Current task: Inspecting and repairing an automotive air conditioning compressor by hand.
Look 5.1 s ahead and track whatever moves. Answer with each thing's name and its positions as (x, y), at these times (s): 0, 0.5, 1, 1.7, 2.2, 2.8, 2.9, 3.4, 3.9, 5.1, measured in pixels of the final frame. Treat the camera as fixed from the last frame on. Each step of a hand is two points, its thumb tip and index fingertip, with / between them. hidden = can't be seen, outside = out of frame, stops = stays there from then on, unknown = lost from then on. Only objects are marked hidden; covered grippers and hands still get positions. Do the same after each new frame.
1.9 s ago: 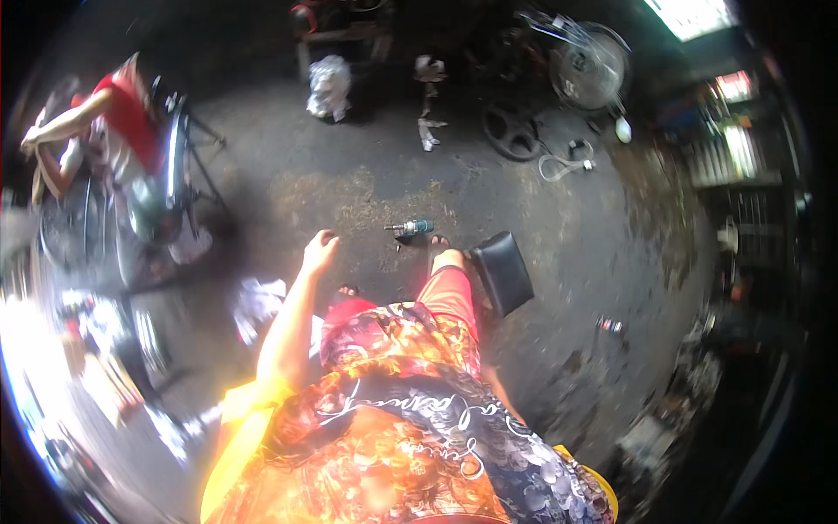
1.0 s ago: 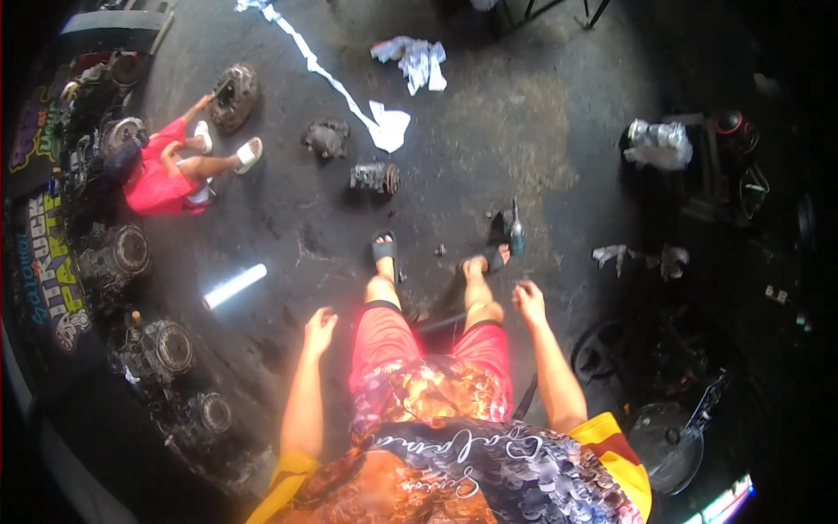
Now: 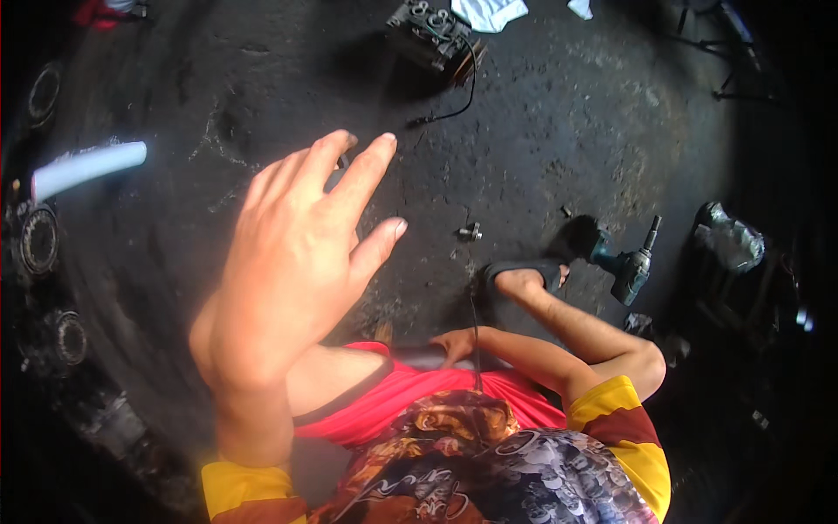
grey metal AC compressor with pulley: (435, 38) (435, 38) (435, 38) (446, 37) (439, 42) (467, 160) (471, 173) (486, 205) (496, 203) (528, 240)
left hand: (381, 220)/(386, 133) (488, 282)/(497, 193) (431, 107)/(425, 104) (454, 71)/(430, 56) (444, 74)/(425, 56) (465, 204)/(458, 180) (469, 219)/(463, 195) (471, 235)/(463, 218) (479, 246)/(475, 234) (512, 215)/(492, 200)
right hand: (442, 375)/(428, 349) (516, 226)/(512, 222) (614, 323)/(620, 295) (618, 365)/(626, 325) (610, 361)/(627, 320) (603, 344)/(618, 309) (596, 341)/(610, 305) (550, 309)/(552, 269) (506, 201)/(524, 196) (535, 251)/(556, 237)

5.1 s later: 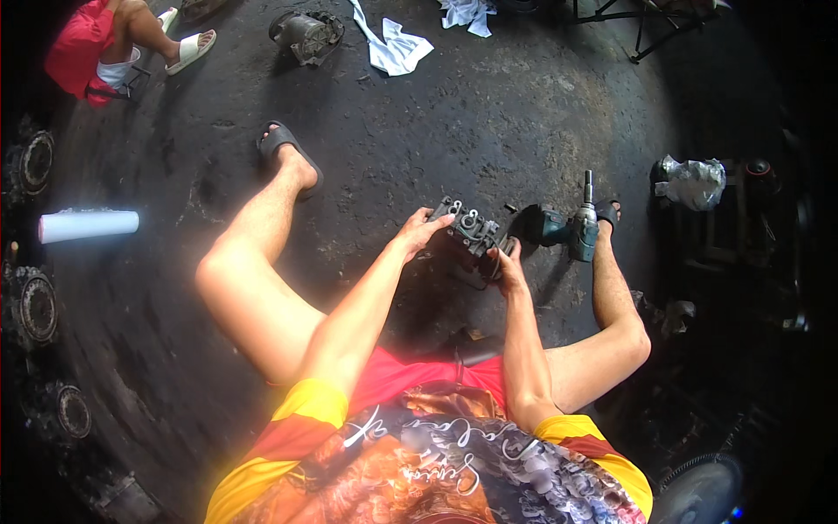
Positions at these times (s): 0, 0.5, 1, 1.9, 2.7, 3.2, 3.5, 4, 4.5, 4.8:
grey metal AC compressor with pulley: (471, 233) (453, 240) (474, 250) (450, 252) (448, 257) (459, 255) (455, 258) (455, 257) (453, 258) (466, 254)
left hand: (452, 217)/(438, 214) (396, 219)/(392, 218) (427, 269)/(418, 254) (414, 250)/(420, 250) (403, 252)/(405, 246) (412, 242)/(419, 236) (411, 241)/(418, 233) (415, 239)/(421, 232) (416, 235)/(423, 234) (418, 233)/(426, 233)
right hand: (491, 250)/(512, 236) (448, 262)/(477, 211) (483, 249)/(526, 239) (441, 257)/(479, 219) (474, 279)/(455, 232) (471, 253)/(498, 232) (478, 279)/(451, 246) (484, 279)/(452, 251) (480, 277)/(445, 245) (487, 251)/(498, 234)

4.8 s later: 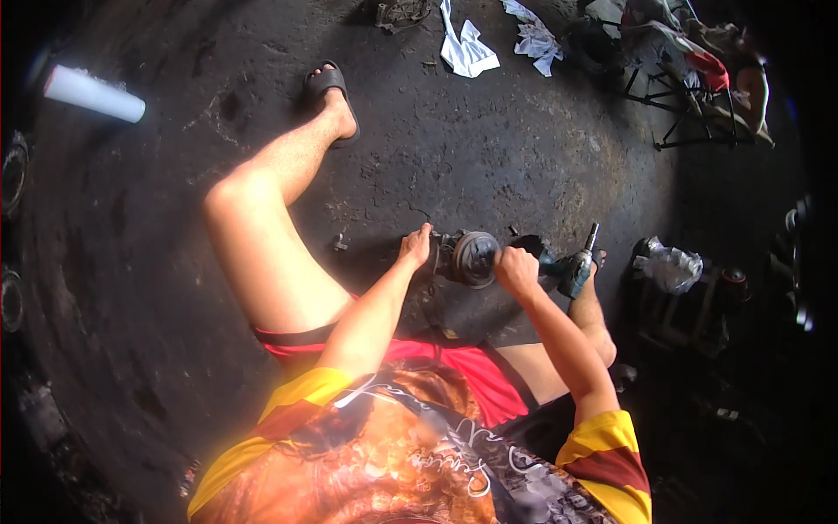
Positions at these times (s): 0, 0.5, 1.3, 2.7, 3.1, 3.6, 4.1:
left hand: (425, 223)/(428, 226) (411, 218)/(416, 224) (412, 223)/(412, 219) (452, 246)/(423, 222) stops
right hand: (487, 260)/(499, 249) (512, 254)/(520, 264) (479, 256)/(497, 246) (488, 284)/(466, 249) (487, 275)/(484, 244) (483, 270)/(494, 288) (486, 273)/(453, 268)

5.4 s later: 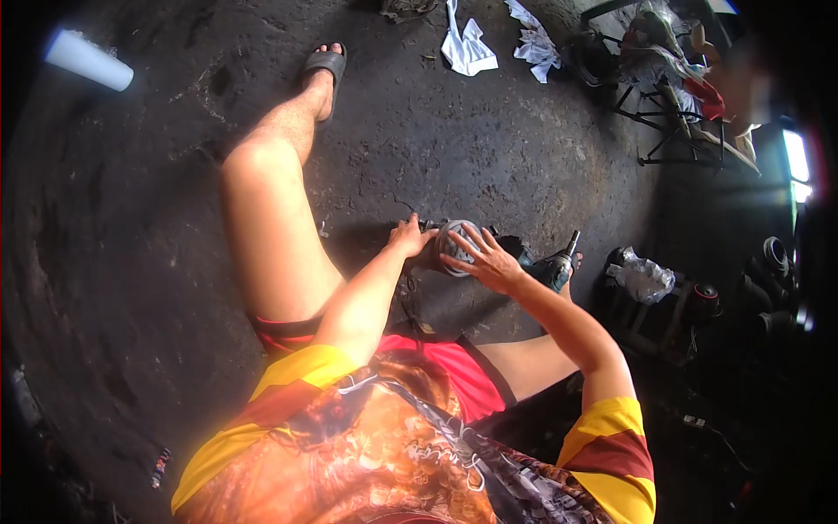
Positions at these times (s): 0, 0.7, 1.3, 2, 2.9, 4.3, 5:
left hand: (437, 231)/(411, 212) (437, 231)/(410, 214) (436, 242)/(411, 218) (433, 230)/(409, 206) (447, 258)/(425, 218) (433, 248)/(411, 212) (439, 251)/(416, 215)
right hand: (477, 267)/(444, 256) (481, 256)/(459, 229) (491, 288)/(492, 303) (460, 271)/(481, 240) (473, 273)/(463, 239) (458, 260)/(471, 243) (464, 275)/(446, 257)

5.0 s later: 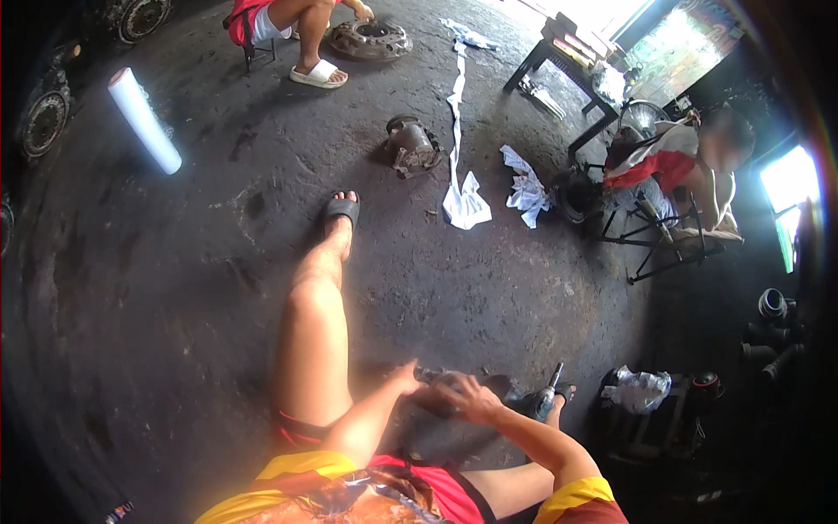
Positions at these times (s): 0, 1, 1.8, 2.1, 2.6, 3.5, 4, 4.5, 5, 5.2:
grey metal AC compressor with pulley: (440, 392) (443, 396) (436, 391) (427, 393) (424, 385) (430, 395) stops
left hand: (431, 389)/(412, 356) (431, 391)/(413, 359) (427, 390)/(412, 358) (410, 387)/(401, 360) (415, 387)/(406, 357) (419, 385)/(410, 356) stops
right hand: (452, 410)/(436, 394) (470, 390)/(462, 411) (454, 404)/(447, 396) (456, 423)/(464, 436) (437, 400)/(436, 382) (450, 404)/(455, 421) (450, 388)/(452, 387) (445, 408)/(420, 398) (459, 414)/(453, 395) (446, 411)/(423, 393)

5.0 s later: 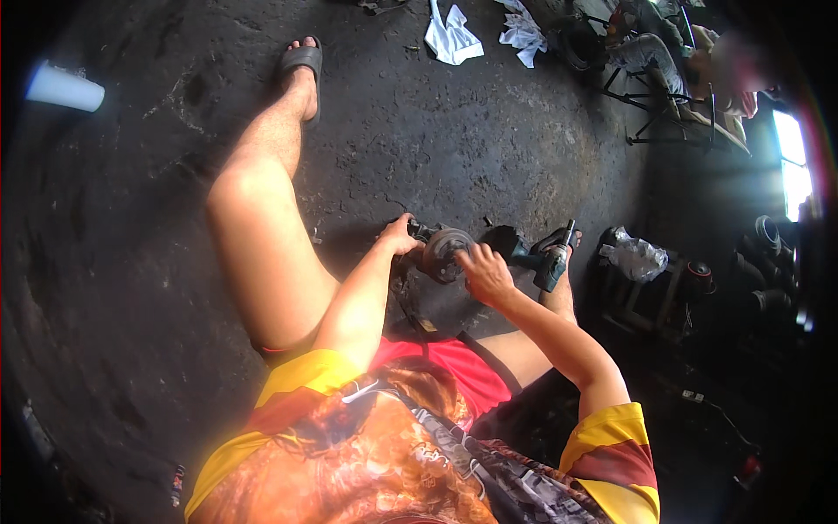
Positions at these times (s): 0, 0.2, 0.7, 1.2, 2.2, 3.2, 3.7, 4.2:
right hand: (471, 277)/(462, 255) (457, 274)/(432, 257) (455, 295)/(456, 298) (446, 262)/(466, 259) (465, 255)/(479, 245) (452, 281)/(438, 247) (456, 249)/(472, 246) (444, 272)/(450, 242)

